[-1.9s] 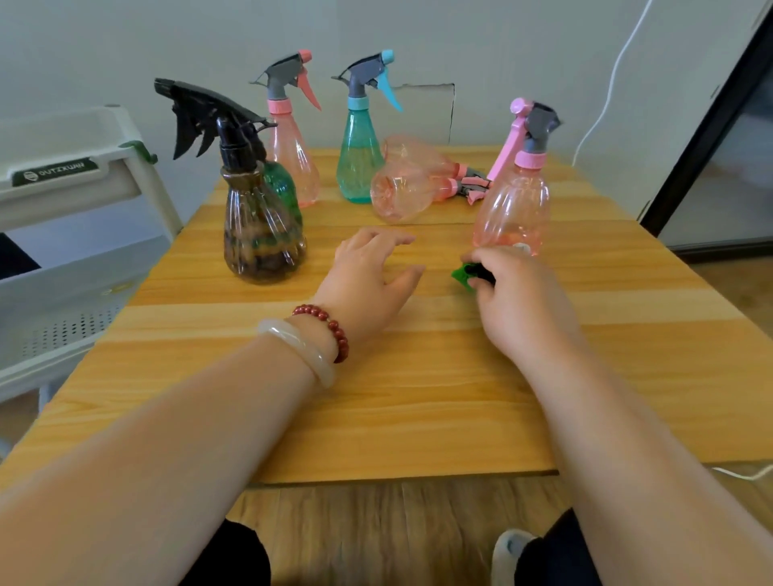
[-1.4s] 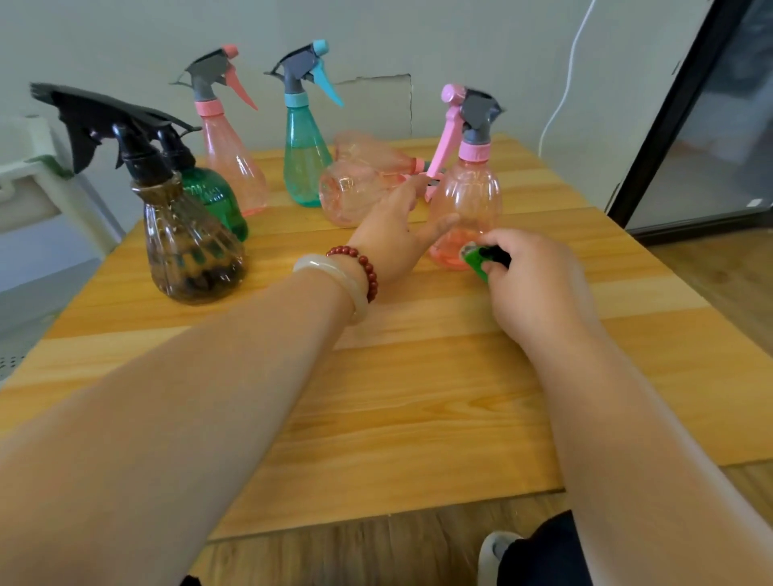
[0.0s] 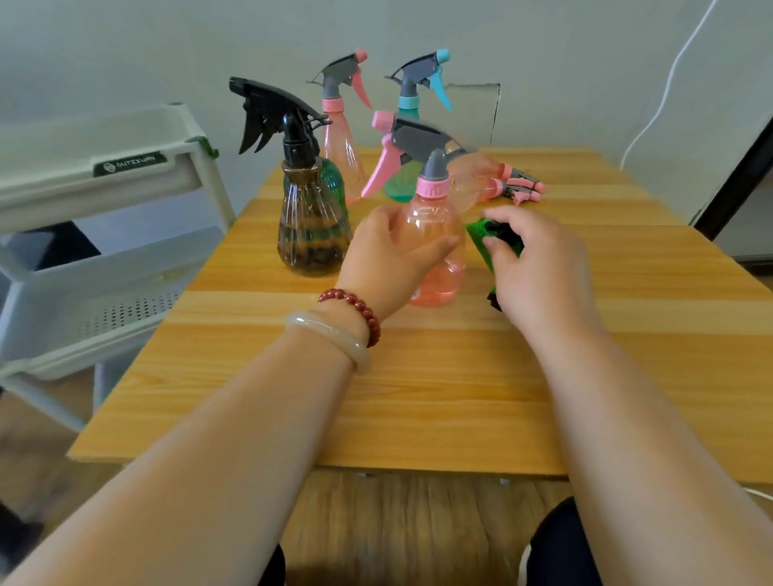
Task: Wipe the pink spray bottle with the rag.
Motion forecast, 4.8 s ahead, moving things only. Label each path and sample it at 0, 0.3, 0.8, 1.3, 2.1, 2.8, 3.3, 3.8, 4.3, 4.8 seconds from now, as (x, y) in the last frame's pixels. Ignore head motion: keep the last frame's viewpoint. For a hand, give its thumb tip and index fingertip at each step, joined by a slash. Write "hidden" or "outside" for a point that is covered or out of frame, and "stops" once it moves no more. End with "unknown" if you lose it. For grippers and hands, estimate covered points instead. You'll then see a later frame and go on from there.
pink spray bottle with grey and light pink trigger: (431, 232) (423, 235) (426, 234) (425, 236) (414, 247) (418, 247) (417, 244) (419, 245) (412, 248) (408, 254)
green and black rag: (496, 248) (495, 242) (483, 246) (479, 242) (458, 252) (460, 257) (451, 249) (455, 255) (447, 258) (449, 265)
left hand: (454, 238)/(403, 206) (426, 237)/(354, 187) (430, 241)/(392, 192) (437, 241)/(410, 201) (430, 237)/(424, 206) (427, 239)/(418, 198) (425, 237)/(420, 194) (427, 241)/(420, 197) (423, 238)/(410, 197) (437, 238)/(414, 203)
right hand: (491, 236)/(482, 210) (489, 231)/(480, 204) (473, 228)/(488, 184) (475, 209)/(479, 185) (443, 212)/(444, 187) (447, 212)/(442, 188) (437, 205)/(442, 185) (442, 211)/(443, 190) (436, 217)/(441, 194) (435, 221)/(440, 210)

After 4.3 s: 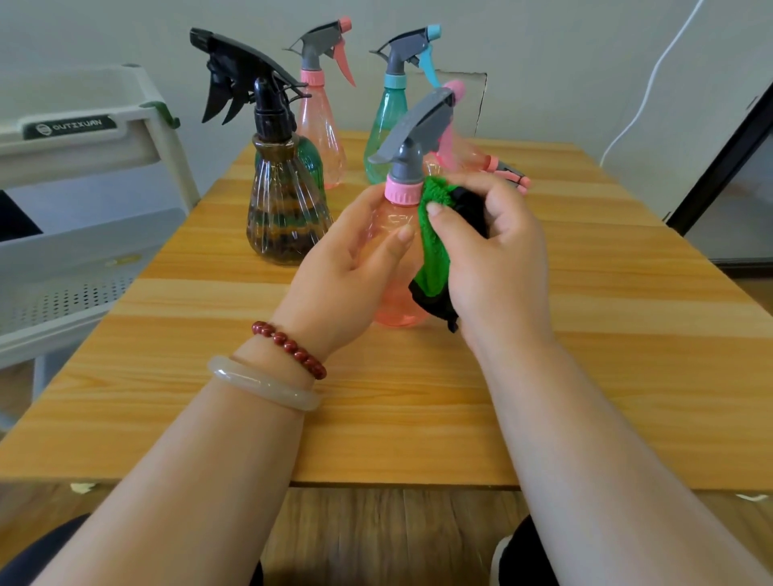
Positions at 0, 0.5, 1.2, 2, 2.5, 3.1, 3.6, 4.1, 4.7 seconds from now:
pink spray bottle with grey and light pink trigger: (400, 238) (396, 244) (395, 244) (385, 245) (391, 252) (403, 249) stops
green and black rag: (440, 250) (441, 258) (434, 258) (430, 273) (444, 266) (450, 258) (451, 266) stops
left hand: (413, 227)/(399, 181) (429, 227)/(404, 187) (405, 216)/(388, 181) (373, 205)/(392, 172) (442, 258)/(410, 191) (424, 243)/(420, 212) (418, 234)/(409, 194) (405, 229)/(400, 187) (428, 231)/(409, 191)
right hand: (429, 203)/(435, 178) (426, 208)/(434, 196) (423, 206)/(420, 193) (406, 234)/(410, 215) (419, 219)/(422, 204) (431, 208)/(440, 195) (422, 220)/(432, 200) (424, 215)/(431, 204) (430, 206)/(427, 213)

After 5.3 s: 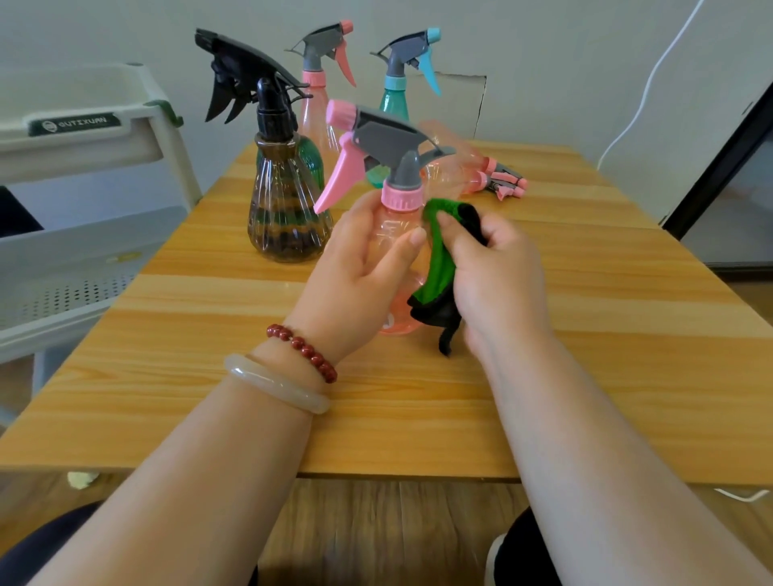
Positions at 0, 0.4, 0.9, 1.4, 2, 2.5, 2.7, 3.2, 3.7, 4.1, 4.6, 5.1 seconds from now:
green and black rag: (442, 266) (442, 265) (455, 284) (458, 295) (449, 268) (452, 267) (458, 293) (450, 276) (451, 263) (453, 269) (451, 272) (454, 282)
left hand: (420, 230)/(402, 190) (421, 226)/(408, 188) (436, 243)/(396, 194) (431, 250)/(411, 210) (438, 249)/(398, 195) (429, 254)/(397, 226) (417, 245)/(400, 211) (444, 245)/(402, 205) (436, 245)/(401, 201) (439, 246)/(406, 203) (431, 249)/(394, 213) (410, 235)/(387, 197)
right hand: (435, 214)/(427, 218) (433, 207)/(425, 217) (434, 224)/(427, 224) (434, 240)/(427, 236) (431, 212)/(426, 206) (429, 220)/(433, 200) (432, 245)/(433, 228) (427, 234)/(428, 214) (424, 223)/(425, 202) (427, 229)/(427, 207) (428, 233)/(430, 214) (430, 238)/(433, 224)

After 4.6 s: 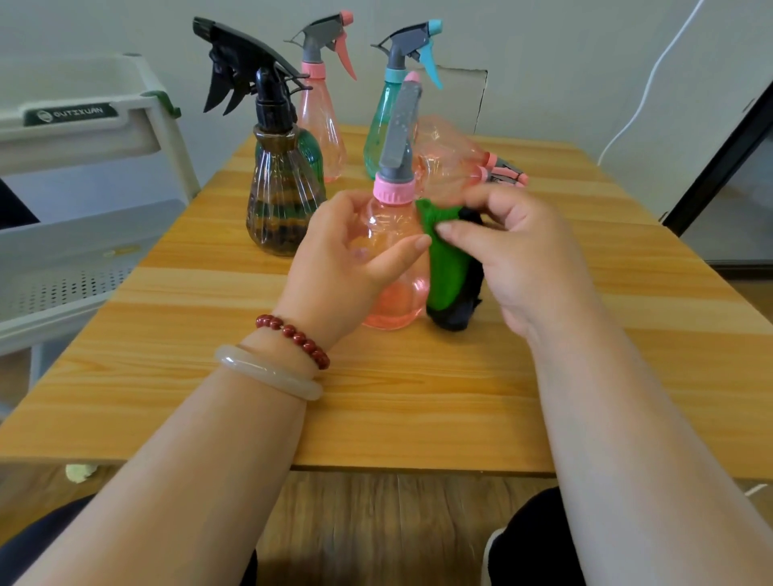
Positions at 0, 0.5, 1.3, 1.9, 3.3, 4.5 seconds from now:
green and black rag: (452, 266) (454, 277) (452, 300) (447, 261) (449, 252) (468, 306)
left hand: (431, 243)/(394, 207) (411, 229)/(387, 190) (425, 228)/(388, 196) (433, 237)/(396, 202) (428, 231)/(397, 190) (441, 251)/(388, 185)
right hand: (429, 227)/(431, 208) (430, 232)/(434, 218) (426, 258)/(425, 246) (425, 218)/(430, 192) (428, 209)/(433, 187) (437, 258)/(428, 253)

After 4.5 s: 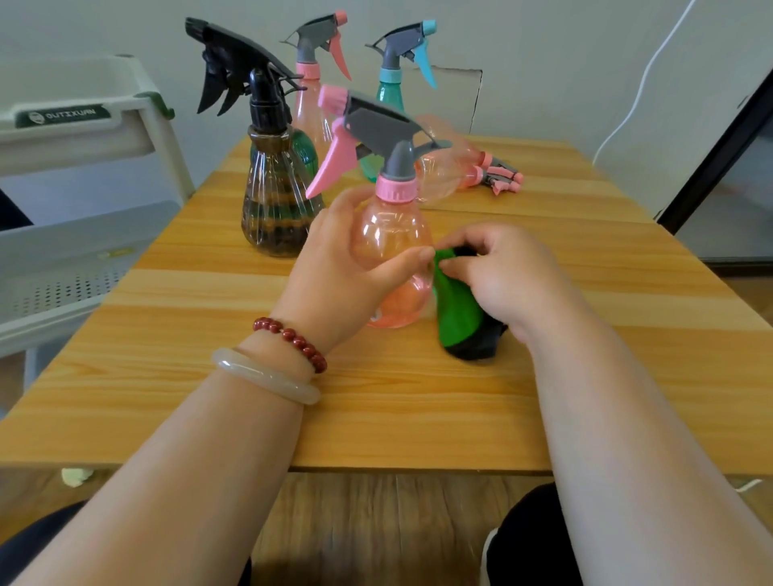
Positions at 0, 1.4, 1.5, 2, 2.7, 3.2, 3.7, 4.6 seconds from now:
pink spray bottle with grey and light pink trigger: (394, 236) (391, 235) (392, 237) (387, 235) (389, 236) (378, 227) (383, 224) (385, 215)
green and black rag: (464, 306) (452, 301) (449, 254) (441, 250) (461, 309) (418, 227) (429, 243) (435, 247)
left hand: (437, 251)/(383, 185) (423, 246)/(391, 202) (420, 246)/(387, 199) (414, 244)/(386, 210) (439, 252)/(392, 202) (385, 200)/(396, 200) (381, 194)/(395, 197) (378, 175)/(382, 182)
right hand: (433, 258)/(424, 253) (431, 256)/(425, 248) (431, 216)/(428, 195) (422, 216)/(421, 189) (438, 269)/(428, 259) (399, 199)/(391, 160) (426, 193)/(405, 199) (419, 194)/(412, 207)

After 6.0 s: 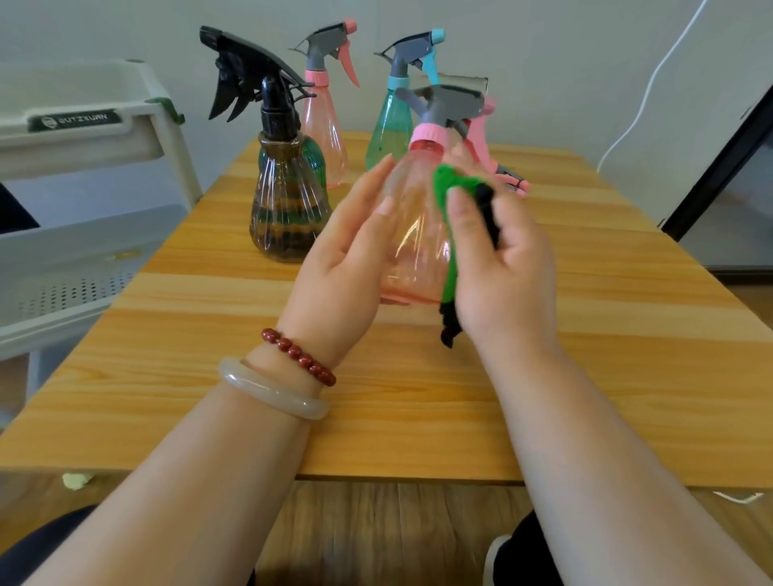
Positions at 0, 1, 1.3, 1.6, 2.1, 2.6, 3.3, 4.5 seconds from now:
pink spray bottle with grey and light pink trigger: (415, 211) (416, 205) (416, 198) (406, 184) (424, 205) (416, 204) (404, 191) (418, 209)
green and black rag: (458, 236) (460, 238) (449, 240) (425, 239) (465, 235) (449, 246) (438, 242) (459, 247)
left hand: (394, 198)/(400, 149) (387, 193)/(394, 154) (413, 202)/(397, 147) (381, 200)/(377, 152) (398, 198)/(392, 154) (391, 193)/(390, 152) (376, 184)/(373, 150) (398, 193)/(391, 162)
right hand: (447, 194)/(434, 173) (454, 187)/(441, 176) (439, 200)/(433, 158) (398, 231)/(392, 185) (454, 193)/(447, 164) (438, 210)/(436, 169) (426, 205)/(418, 160) (447, 198)/(446, 155)

